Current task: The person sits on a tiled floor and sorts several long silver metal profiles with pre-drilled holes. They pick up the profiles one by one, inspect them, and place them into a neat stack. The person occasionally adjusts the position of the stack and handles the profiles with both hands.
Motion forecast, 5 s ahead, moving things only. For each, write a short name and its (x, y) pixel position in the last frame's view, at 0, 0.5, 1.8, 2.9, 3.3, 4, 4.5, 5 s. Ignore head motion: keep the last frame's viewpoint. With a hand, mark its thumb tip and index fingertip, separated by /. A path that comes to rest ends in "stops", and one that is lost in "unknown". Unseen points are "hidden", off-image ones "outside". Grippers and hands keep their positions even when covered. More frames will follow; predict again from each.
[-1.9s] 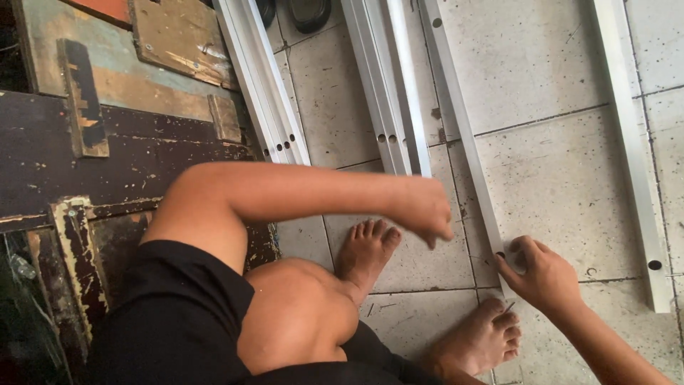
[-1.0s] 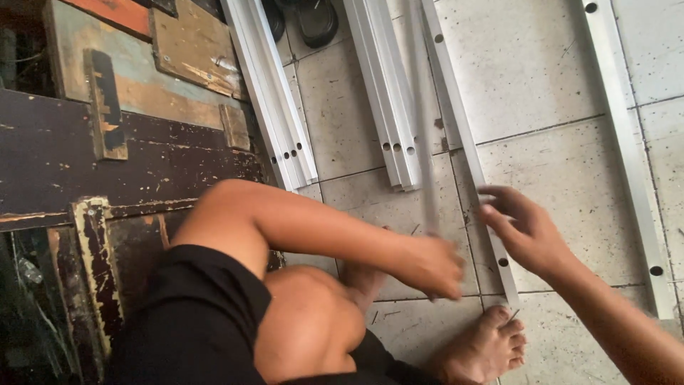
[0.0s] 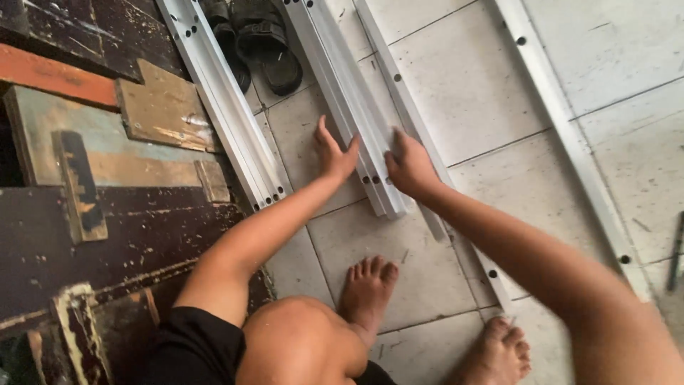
left hand: (360, 138)/(327, 113) (386, 128)/(361, 101) (546, 274)/(589, 265) (515, 263)/(487, 238) (571, 256)/(521, 258) (543, 258)/(516, 266) (443, 299)/(426, 280) (415, 344)/(425, 327)
right hand: (388, 157)/(396, 133) (418, 152)/(428, 132) outside outside outside unknown

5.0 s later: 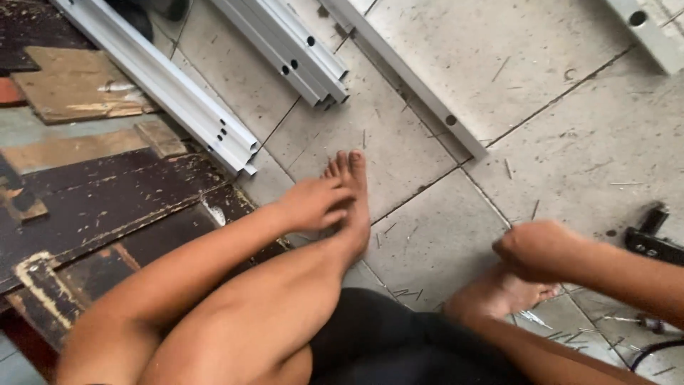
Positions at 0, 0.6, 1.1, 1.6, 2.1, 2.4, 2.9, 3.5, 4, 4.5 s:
long silver profile with holes: (383, 51) (383, 51) (383, 51) (362, 34) (392, 35) (365, 63) stops
long silver profile with holes: (639, 24) (639, 24) outside outside outside (450, 5) (450, 5) hidden hidden hidden
stack of silver profiles: (280, 41) (280, 41) (280, 41) (280, 41) (280, 41) (280, 41) (280, 41) (265, 65) (278, 66) (278, 64)
stack of silver profiles: (160, 77) (160, 77) (160, 77) (160, 77) (160, 77) (160, 77) (160, 77) (178, 128) (181, 135) (189, 136)
left hand: (343, 219)/(353, 202) (375, 208)/(373, 202) (418, 153)/(442, 138) (440, 134)/(443, 132) (462, 129)/(470, 127) (401, 147)/(417, 135) (275, 143)/(253, 134) (238, 164)/(217, 162) (220, 164)/(201, 159) (228, 159)/(206, 160)
right hand: (508, 259)/(515, 263) (497, 255)/(502, 256) (631, 60)/(669, 9) (612, 97)/(627, 73) (618, 87)/(642, 70) (572, 89)/(600, 53) (341, 140)/(344, 108) (332, 113)/(334, 105) (340, 90)/(336, 89) (331, 92)/(334, 83)

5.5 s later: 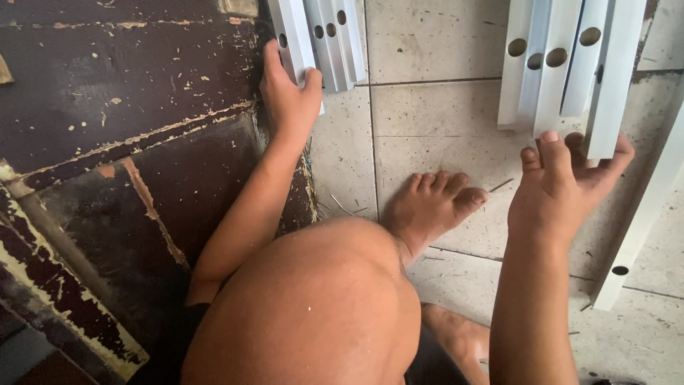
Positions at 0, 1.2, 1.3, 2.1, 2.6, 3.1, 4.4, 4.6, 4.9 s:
stack of silver profiles: (569, 53) (558, 58) (561, 57) (563, 54) (554, 51) (564, 55) outside outside outside
stack of silver profiles: (317, 37) (317, 40) (318, 40) (319, 39) (321, 45) (313, 36) outside stops
left hand: (307, 75)/(283, 39) (328, 74)/(299, 50) (322, 74)/(297, 48) (345, 86)/(308, 44) (345, 92)/(309, 51) (336, 90)/(291, 54) (520, 44)/outside (522, 38)/outside (532, 26)/outside
right hand: (550, 141)/(609, 128) (556, 140)/(587, 130) (560, 140)/(587, 131) (567, 132)/(584, 123) (568, 130)/(578, 120) (564, 137)/(566, 123) (507, 87)/(604, 41) (511, 91)/(586, 56) (565, 91)/(595, 70)

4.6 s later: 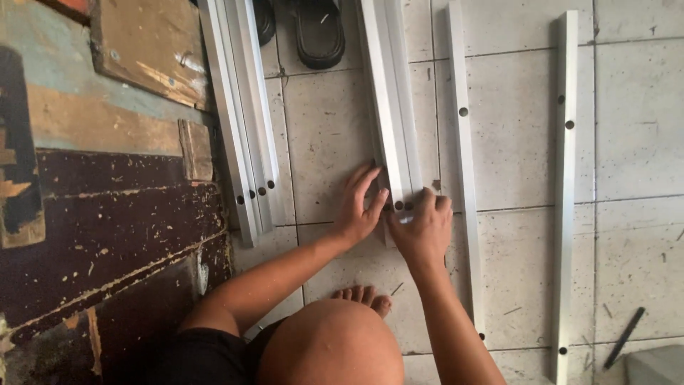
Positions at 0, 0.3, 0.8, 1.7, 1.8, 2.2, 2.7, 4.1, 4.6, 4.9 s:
stack of silver profiles: (391, 96) (364, 97) (364, 97) (390, 89) (391, 97) (386, 122) (378, 125) (397, 129) (399, 95) (389, 85)
bundle of three silver profiles: hidden (405, 120) (405, 110) (322, 120) (317, 121) (311, 123) (310, 129) (313, 135) (317, 130) (334, 138)
left hand: (387, 188)/(381, 165) (390, 184)/(379, 155) (432, 158)/(403, 129) (352, 173)/(358, 159) (346, 172)/(351, 151) (335, 173)/(338, 147) (333, 176)/(339, 153) (336, 178)/(343, 170) (340, 180)/(348, 179) (355, 202)/(368, 201)
right hand: (387, 213)/(423, 194) (415, 217)/(428, 203) (402, 247)/(405, 229) (386, 209)/(418, 185) (393, 215)/(411, 189) (429, 225)/(383, 209) (423, 226)/(380, 211) (421, 235)/(396, 218) (395, 200)/(431, 162) (382, 192)/(415, 152)

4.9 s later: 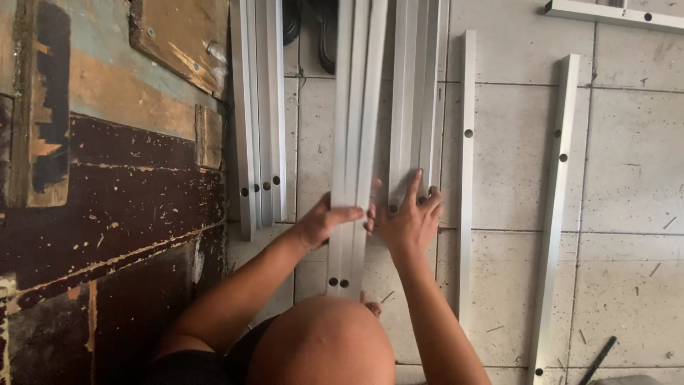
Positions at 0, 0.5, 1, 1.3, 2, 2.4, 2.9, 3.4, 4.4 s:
bundle of three silver profiles: (355, 144) (362, 149) (364, 158) (371, 156) (366, 158) (371, 160) (372, 164) (372, 160) (424, 239)
left hand: (368, 210)/(379, 210) (376, 218)/(387, 192) (372, 214)/(389, 182) (378, 212)/(397, 201) (355, 215)/(393, 188) (363, 195)/(391, 192) (369, 206)/(389, 202) (380, 216)/(379, 203) (439, 261)/(457, 227)
right hand: (385, 203)/(423, 169) (381, 243)/(391, 222) (402, 252)/(386, 241) (371, 257)/(381, 233) (359, 264)/(388, 230) (372, 266)/(384, 237) (379, 278)/(380, 248) (367, 273)/(381, 245) (364, 329)/(434, 310)

